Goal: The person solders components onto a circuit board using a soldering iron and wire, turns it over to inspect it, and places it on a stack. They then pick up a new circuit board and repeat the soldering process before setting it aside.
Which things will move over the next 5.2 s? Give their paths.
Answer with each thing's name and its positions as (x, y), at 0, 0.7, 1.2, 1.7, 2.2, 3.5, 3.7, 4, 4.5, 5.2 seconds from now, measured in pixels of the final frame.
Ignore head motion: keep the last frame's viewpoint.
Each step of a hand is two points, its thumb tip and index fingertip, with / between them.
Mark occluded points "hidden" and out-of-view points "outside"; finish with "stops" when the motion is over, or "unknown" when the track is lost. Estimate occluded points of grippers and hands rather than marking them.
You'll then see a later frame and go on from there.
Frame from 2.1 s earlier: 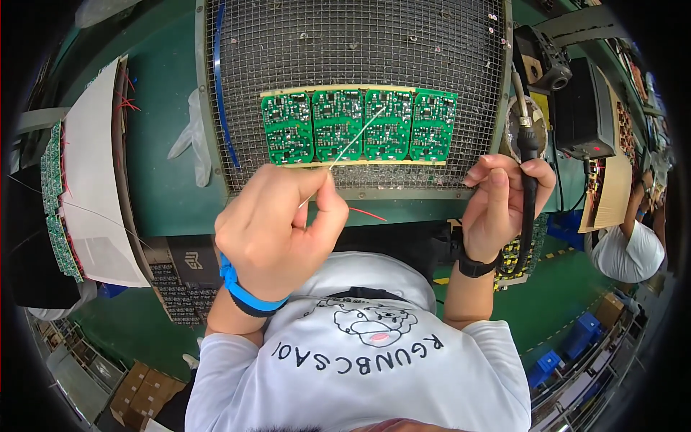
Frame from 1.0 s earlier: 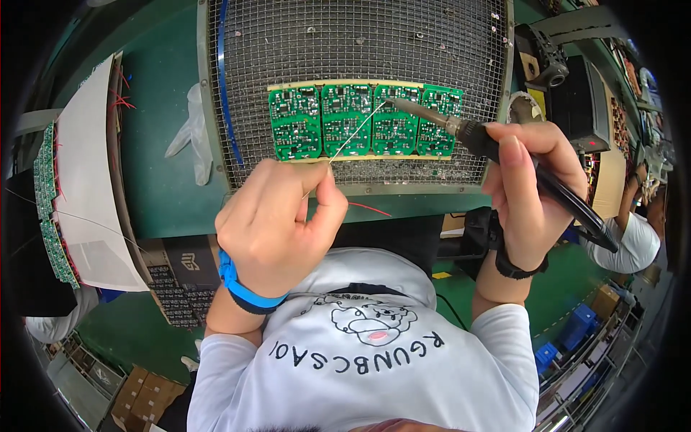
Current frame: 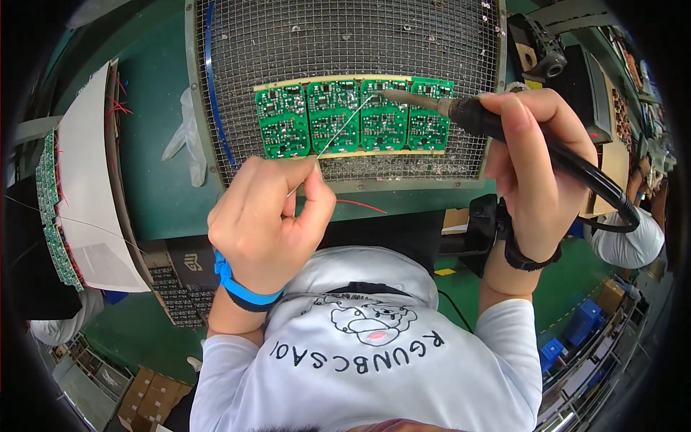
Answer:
soldering iron: (480, 119) (482, 127) (567, 173) (534, 167) (544, 170) (428, 144) (428, 142) (419, 139) (510, 166) (362, 178)
solder wire: (320, 156) (310, 162) (315, 155) (316, 160) (282, 154) (281, 145) (283, 145) (283, 146) (273, 151) (282, 148)
left hand: (305, 170)/(307, 166) (296, 175)/(298, 172) (295, 177)/(300, 167) (301, 182)/(303, 172) (270, 172)/(266, 158) (267, 163)/(267, 155) (271, 166)/(270, 159) (271, 167)/(269, 160) (263, 171)/(260, 162) (272, 166)/(269, 159)
right hand: (509, 96)/(486, 100) (513, 101)/(491, 112) (565, 186)/(564, 165) (533, 179)/(543, 164) (538, 183)/(552, 167) (435, 154)/(442, 129) (434, 151)/(438, 130) (427, 153)/(432, 130) (502, 180)/(518, 161) (339, 208)/(369, 168)

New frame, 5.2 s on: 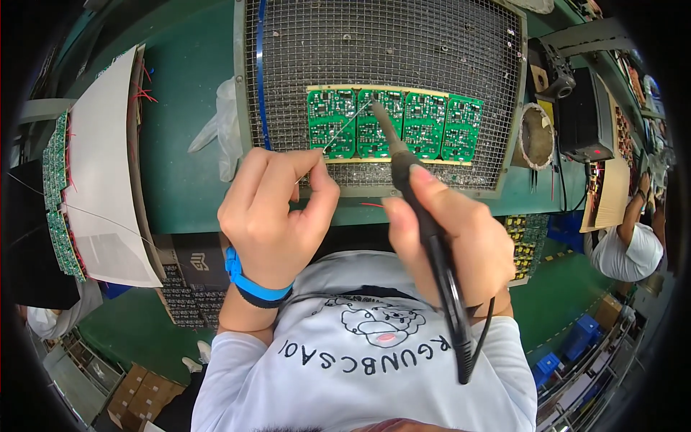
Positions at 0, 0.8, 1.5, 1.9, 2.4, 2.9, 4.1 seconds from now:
soldering iron: (408, 181) (422, 196) (545, 191) (542, 192) (524, 205) (453, 174) (442, 183)
solder wire: (325, 149) (317, 154) (329, 148) (330, 157) (345, 158) (345, 155) (349, 141)
left hand: (312, 166)/(313, 158) (304, 173)/(306, 163) (313, 167)/(316, 157) (316, 176)/(319, 169) (331, 176)/(336, 169) (330, 172)/(334, 168) (333, 167)/(337, 149)
right hand: (382, 209)/(418, 172) (420, 211)/(455, 189) (536, 200)/(550, 190) (532, 204)/(548, 194) (514, 223)/(533, 207) (452, 195)/(454, 180) (435, 208)/(445, 183)

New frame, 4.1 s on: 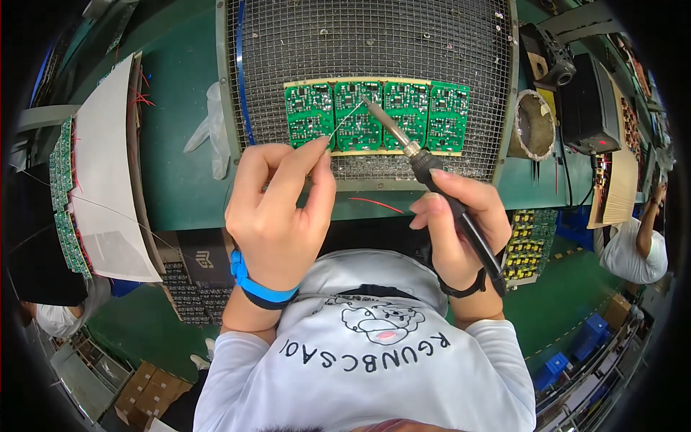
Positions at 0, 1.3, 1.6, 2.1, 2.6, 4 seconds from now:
soldering iron: (430, 175) (444, 191) (428, 182) (441, 194) (544, 180) (427, 183)
solder wire: (331, 135) (319, 142) (322, 140) (316, 139) (324, 143) (333, 136)
left hand: (318, 162)/(319, 144) (294, 171)/(304, 145) (296, 170)/(309, 145) (292, 172)/(302, 146) (303, 176)/(310, 148) (305, 161)/(319, 140)
right hand: (424, 201)/(433, 175) (431, 221)/(448, 193) (429, 211)/(439, 177) (446, 226)/(459, 187) (547, 196)/(552, 181) (419, 210)/(431, 184)

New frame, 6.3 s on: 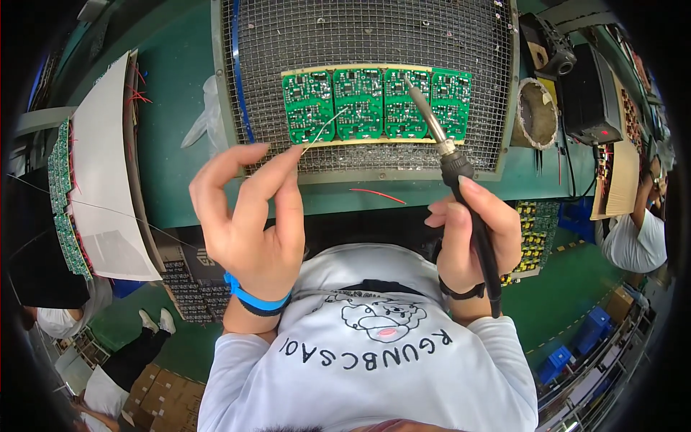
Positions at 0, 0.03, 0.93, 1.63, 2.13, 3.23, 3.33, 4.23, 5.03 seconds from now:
soldering iron: (459, 177) (460, 177) (493, 182) (492, 176) (462, 133) (395, 95) (397, 96) (404, 97) (409, 94)
solder wire: (306, 147) (304, 149) (363, 252) (366, 245) (243, 132) (273, 131) (261, 133) (275, 134) (263, 137)
left hand: (280, 172)/(282, 148) (275, 172)/(279, 150) (332, 247)/(371, 304) (341, 239)/(348, 251) (240, 139)/(169, 149) (264, 147)/(213, 142) (257, 149)/(200, 147) (258, 152)/(255, 138) (249, 155)/(244, 140)
right hand: (431, 206)/(455, 180) (433, 206)/(460, 180) (486, 208)/(501, 184) (486, 205)/(497, 181) (470, 146)/(479, 114) (405, 98)/(402, 73) (410, 99)/(406, 73) (410, 113)/(411, 82) (421, 108)/(416, 82)

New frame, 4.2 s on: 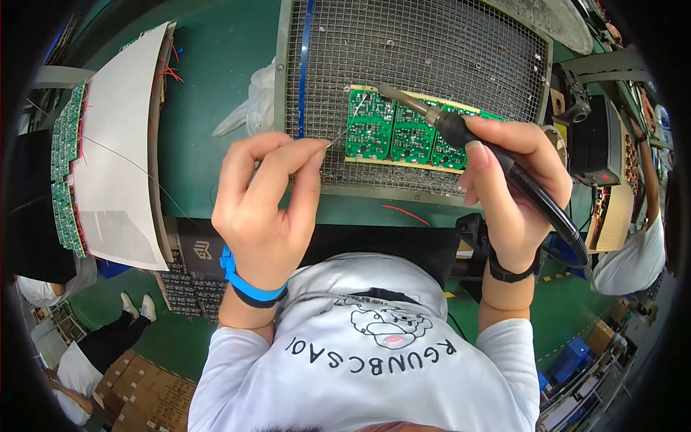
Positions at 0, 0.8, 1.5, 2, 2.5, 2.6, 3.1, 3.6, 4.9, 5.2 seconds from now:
soldering iron: (462, 135) (470, 135) (457, 131) (466, 129) (466, 136) (467, 136) (508, 151) (607, 178) hidden hidden
solder wire: (331, 143) (322, 143) (333, 135) (336, 136) (348, 132) (350, 135) (319, 145) (138, 68) (107, 205) (107, 205)
green circuit board panel with red wires: hidden hidden hidden hidden hidden hidden hidden outside hidden (114, 18)
left hand: (308, 157)/(314, 142) (301, 158)/(306, 142) (310, 150)/(315, 137) (313, 149)/(319, 136) (322, 147)/(332, 134) (323, 150)/(333, 137) (294, 155)/(301, 143) (143, 101)/(141, 66) outside unknown
right hand: (464, 150)/(470, 124) (477, 149)/(478, 126) (462, 151)/(461, 126) (471, 151)/(469, 128) (476, 155)/(475, 134) (475, 156)/(473, 131) (514, 176)/(522, 153) (604, 191)/(604, 168) outside (615, 39)/(580, 6)

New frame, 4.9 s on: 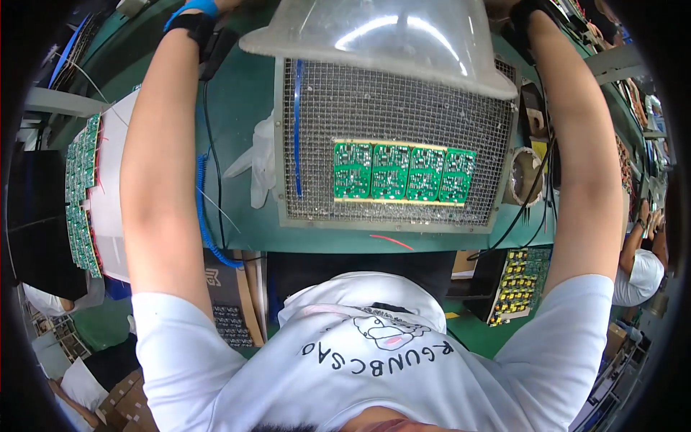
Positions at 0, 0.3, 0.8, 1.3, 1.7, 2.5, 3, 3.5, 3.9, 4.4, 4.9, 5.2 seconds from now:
soldering iron: hidden hidden (581, 218) (289, 204) (242, 202) (431, 247) (472, 217) (510, 197) (480, 178) (476, 176) (450, 191) (441, 184)
solder wire: (119, 116) (119, 116) (119, 116) (119, 116) (119, 116) (375, 272) (323, 196) (281, 199) (324, 166) (309, 161) (333, 181) (335, 180)
green circuit board panel with red wires: hidden (128, 83) (205, 214) (235, 151) stops
green circuit board panel with red wires: hidden hidden (552, 166) (244, 208) (217, 192) (222, 186) stops
left hand: outside/(216, 1) (138, 112)/(74, 98) (233, 261)/(154, 243) (216, 233)/(180, 211) (219, 249)/(201, 217) (340, 272)/(353, 275) (298, 207)/(296, 197) (289, 229)/(287, 217) (334, 203)/(327, 167) (325, 201)/(319, 165) (325, 200)/(330, 183) (329, 203)/(333, 187)
right hand: outside/(468, 6) (565, 40)/(528, 17) (559, 225)/(580, 206) (287, 259)/(281, 232) (231, 241)/(236, 215) (401, 271)/(414, 271) (437, 239)/(457, 242) (472, 200)/(494, 199) (435, 203)/(463, 192) (431, 199)/(458, 185) (448, 190)/(450, 173) (437, 179)/(437, 167)

